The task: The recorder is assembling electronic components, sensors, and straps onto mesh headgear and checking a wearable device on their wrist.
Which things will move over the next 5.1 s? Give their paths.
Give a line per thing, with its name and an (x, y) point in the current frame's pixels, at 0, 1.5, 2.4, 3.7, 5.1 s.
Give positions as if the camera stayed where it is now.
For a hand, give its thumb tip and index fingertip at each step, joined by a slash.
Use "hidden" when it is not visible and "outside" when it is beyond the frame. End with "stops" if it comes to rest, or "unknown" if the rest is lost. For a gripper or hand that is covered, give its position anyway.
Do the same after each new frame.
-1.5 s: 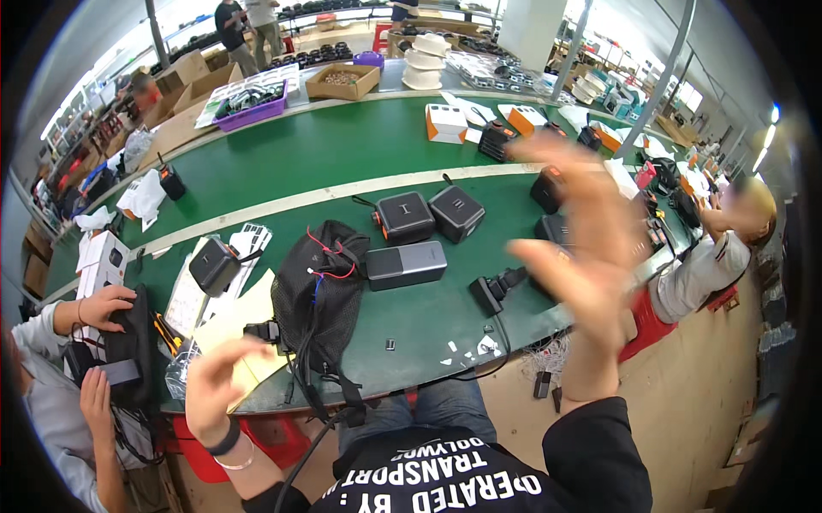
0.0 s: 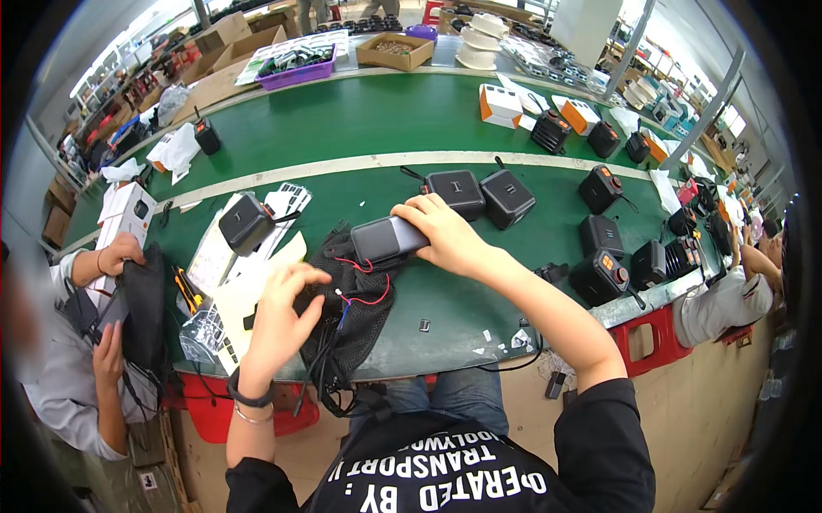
grey power bank: (389, 239) (431, 244) (430, 253) (390, 259) (405, 254)
left hand: (317, 297)/(325, 284) (353, 320)/(339, 331) (320, 322)/(324, 309) (359, 233)/(351, 234) (361, 237)/(361, 226)
right hand: (421, 250)/(398, 213) (451, 264)/(447, 221) (448, 276)/(439, 234) (424, 267)/(406, 230) (389, 273)/(398, 229)

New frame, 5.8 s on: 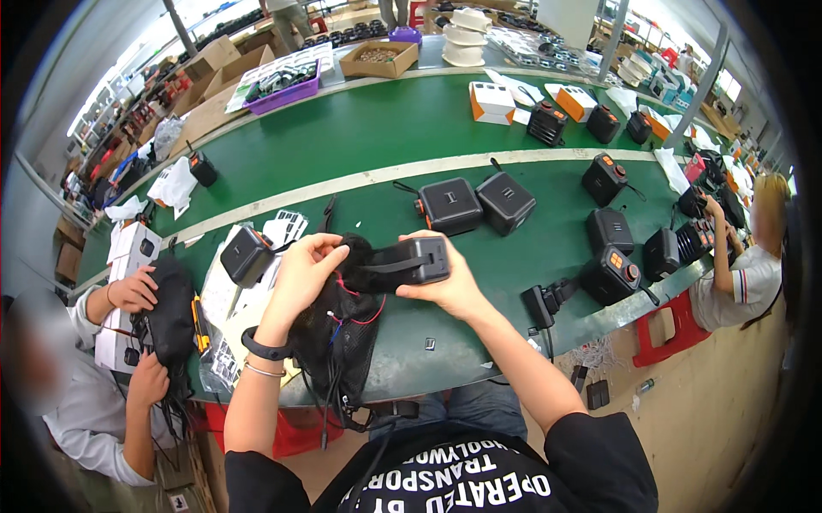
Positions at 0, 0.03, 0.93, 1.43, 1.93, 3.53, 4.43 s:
grey power bank: (414, 262) (417, 262) (465, 274) (479, 264) stops
black mesh pouch with cables: (337, 321) (338, 320) (343, 320) (372, 314) (392, 320) (378, 317) (385, 314)
left hand: (343, 251)/(339, 242) (337, 251)/(335, 244) (340, 278)/(339, 263) (370, 262)/(369, 251) (296, 374)/(277, 333) (319, 354)/(330, 353) (361, 320)/(354, 285)
right hand: (399, 294)/(410, 240) (404, 296)/(416, 241) (474, 297)/(473, 246) (415, 347)/(402, 305) (444, 345)/(433, 337) (503, 292)/(519, 248) (409, 344)/(404, 286)

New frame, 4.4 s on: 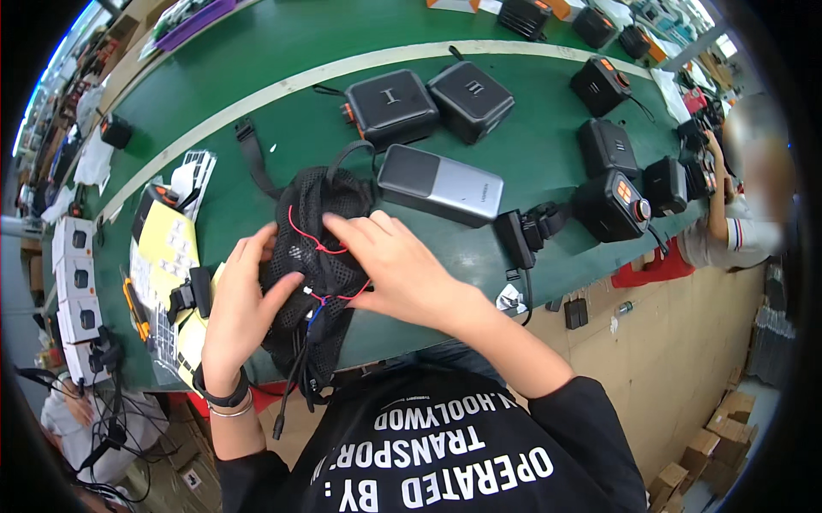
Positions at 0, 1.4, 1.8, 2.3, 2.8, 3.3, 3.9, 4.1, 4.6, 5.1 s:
grey power bank: (439, 185) (437, 187) (413, 225) (344, 265) (362, 249) (397, 226) (378, 208) (351, 225) (324, 176) (282, 169)
black mesh pouch with cables: (315, 263) (311, 269) (290, 271) (264, 242) (259, 330) (236, 284) (224, 274) (280, 292) (251, 273) (252, 260)
left hand: (287, 275)/(272, 230) (285, 284)/(268, 224) (277, 326)/(241, 279) (249, 295)/(251, 261) (278, 242)/(273, 232) (321, 204)/(322, 193) (335, 175)/(331, 171) (299, 172)/(297, 166) (235, 183)/(232, 167) (189, 224)/(201, 207)
right hand: (353, 296)/(335, 223) (486, 209)/(493, 152) (479, 228)/(469, 178) (405, 276)/(377, 216) (400, 281)/(391, 209) (413, 247)/(420, 196) (358, 256)/(403, 173) (368, 262)/(348, 211) (350, 143)/(351, 147) (294, 188)/(297, 125)

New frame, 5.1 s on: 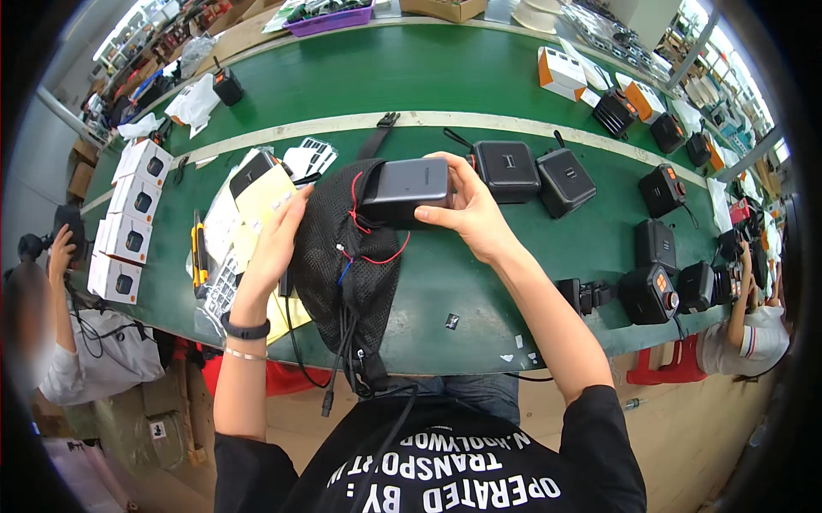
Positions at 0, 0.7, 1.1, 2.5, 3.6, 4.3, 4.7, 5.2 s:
grey power bank: (403, 190) (406, 206) (425, 245) (497, 335) hidden (546, 299) hidden hidden
black mesh pouch with cables: (347, 256) (355, 259) (368, 262) (441, 295) (464, 289) (466, 292) (443, 300) (456, 301)
left hand: (302, 203)/(311, 194) (372, 176)/(376, 179) (385, 188)/(393, 190) (474, 332)/(487, 312) (393, 338)/(383, 307) (374, 364)/(363, 356) (337, 339)/(334, 342) (369, 361)/(362, 347)
right hand: (419, 210)/(429, 159) (404, 235)/(416, 150) (452, 268)/(420, 205) (480, 349)/(504, 299) (519, 299)/(532, 239) (558, 266)/(553, 249) (496, 340)/(501, 307) (480, 358)/(464, 330)

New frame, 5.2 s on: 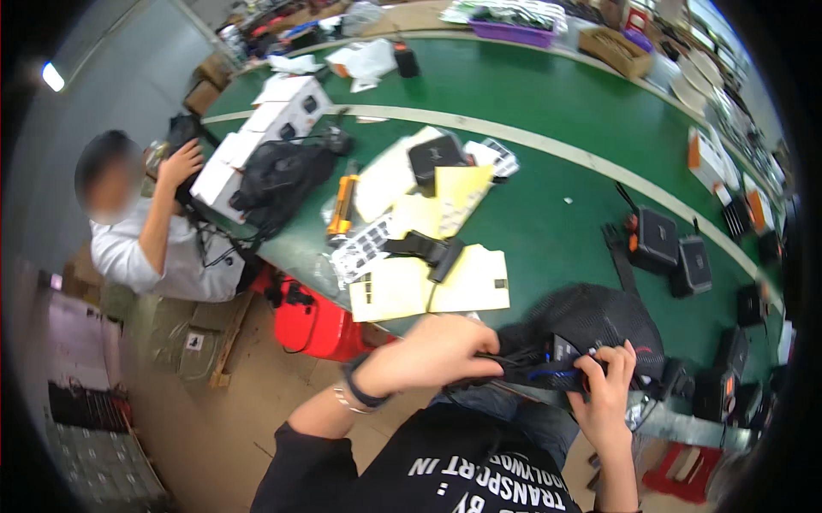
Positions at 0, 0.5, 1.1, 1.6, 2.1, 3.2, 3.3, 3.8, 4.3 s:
black mesh pouch with cables: (584, 336) (578, 326) (589, 329) (621, 316) stops
black wrist camera with strap: (433, 253) (433, 253) (433, 253) (433, 253) (455, 260) (602, 369) (595, 375) (615, 373) (571, 389)
left hand: (492, 365)/(487, 350) (507, 348)/(497, 346) (533, 357)/(542, 323) (408, 271)/(395, 249) (458, 304)/(455, 267) (571, 323)/(574, 309) (572, 316)/(578, 296) (547, 369)/(553, 352) (549, 354)/(558, 348)
right hand: (575, 395)/(579, 365) (604, 380)/(622, 350) (633, 358)/(658, 335) (663, 358)/(684, 334) (653, 388)/(673, 369) (570, 393)/(627, 362) (567, 401)/(620, 374) (586, 389)/(631, 362) (560, 423)/(586, 386)

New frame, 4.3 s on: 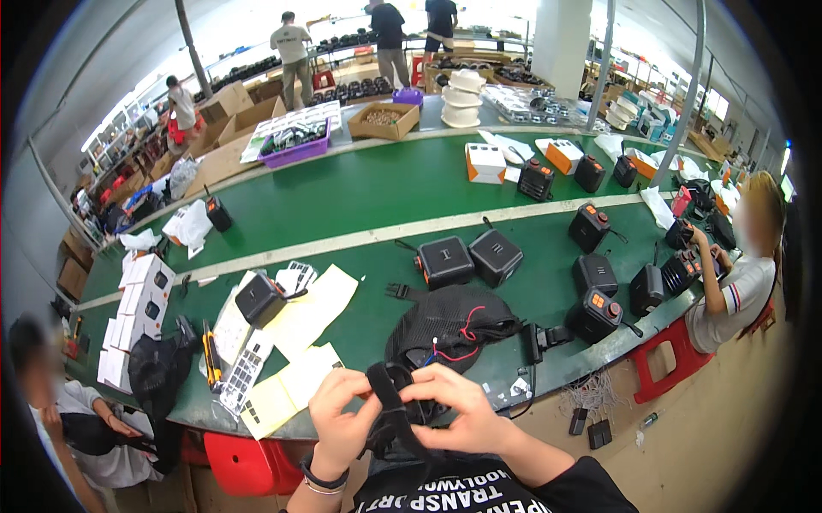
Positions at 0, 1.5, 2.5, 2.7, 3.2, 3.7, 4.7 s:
black wrist camera with strap: (408, 404) (399, 446) (384, 441) (374, 442) (377, 429) (380, 402) (391, 400)
left hand: (378, 390)/(377, 383) (387, 476)/(396, 383) (388, 416)/(265, 327) (247, 417)/(252, 294) (366, 326)/(362, 291) (415, 302)/(427, 291) (409, 297)/(412, 288)
right hand: (412, 430)/(402, 396) (395, 469)/(393, 435) (389, 454)/(388, 410) (382, 468)/(380, 421) (386, 440)/(379, 405) (381, 428)/(375, 373) (398, 421)/(405, 389)

